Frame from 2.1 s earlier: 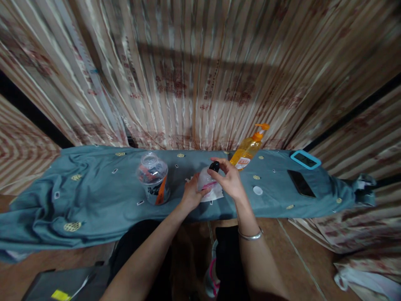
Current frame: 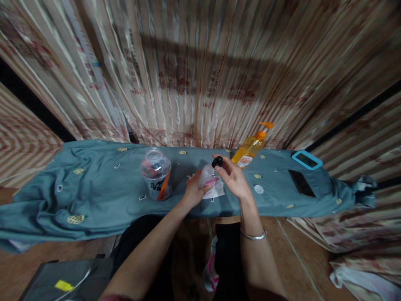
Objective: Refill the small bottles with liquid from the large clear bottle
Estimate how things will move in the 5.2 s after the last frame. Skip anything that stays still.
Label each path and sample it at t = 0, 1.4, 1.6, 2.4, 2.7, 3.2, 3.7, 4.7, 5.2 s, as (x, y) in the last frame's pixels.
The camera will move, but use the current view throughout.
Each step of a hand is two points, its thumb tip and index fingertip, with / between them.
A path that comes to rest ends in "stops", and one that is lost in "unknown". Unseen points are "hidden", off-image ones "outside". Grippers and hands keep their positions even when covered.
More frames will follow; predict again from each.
small clear bottle with pink label: (209, 176) (209, 177) (209, 177) (209, 178) (208, 180) (207, 180) (202, 177) (202, 185) (203, 191)
black bottle cap: (217, 162) (238, 157) (230, 176) (232, 181) (231, 187) stops
white paper tissue: (214, 191) (214, 191) (214, 191) (214, 191) (214, 191) (197, 195) (198, 199) (195, 194) (195, 194)
left hand: (212, 186)/(207, 173) (207, 188)/(204, 175) (207, 188)/(203, 175) (205, 190)/(203, 176) (196, 192)/(200, 177) (185, 190)/(191, 176) (197, 192)/(192, 174) (168, 183)/(134, 161) (173, 190)/(154, 164)
right hand: (214, 167)/(213, 157) (229, 160)/(228, 156) (225, 175)/(227, 174) (223, 180)/(227, 171) (206, 183)/(207, 177) (203, 181)/(204, 176) (199, 180)/(201, 175) unknown

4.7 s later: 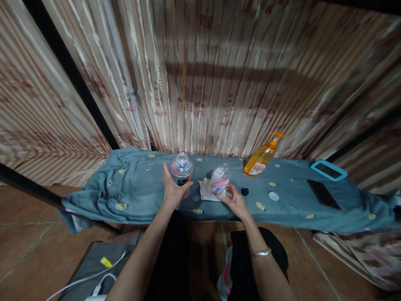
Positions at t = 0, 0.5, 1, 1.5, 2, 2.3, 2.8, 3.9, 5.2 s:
large clear bottle with orange and black label: (182, 175) (186, 175) (236, 211) (257, 211) (255, 209) (259, 211) (266, 217) (272, 223) (273, 227)
left hand: (191, 182)/(166, 162) (197, 184)/(182, 164) (246, 225)/(234, 191) (229, 182)/(214, 158) (227, 182)/(222, 165) (227, 181)/(222, 166) stops

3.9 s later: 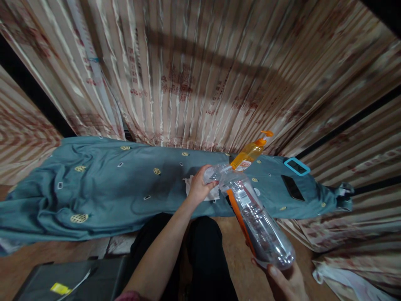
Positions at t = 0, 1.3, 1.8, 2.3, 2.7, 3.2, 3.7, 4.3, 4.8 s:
right hand: (267, 260)/(271, 239) (268, 267)/(275, 241) (272, 270)/(277, 242) (270, 271)/(278, 251) stops

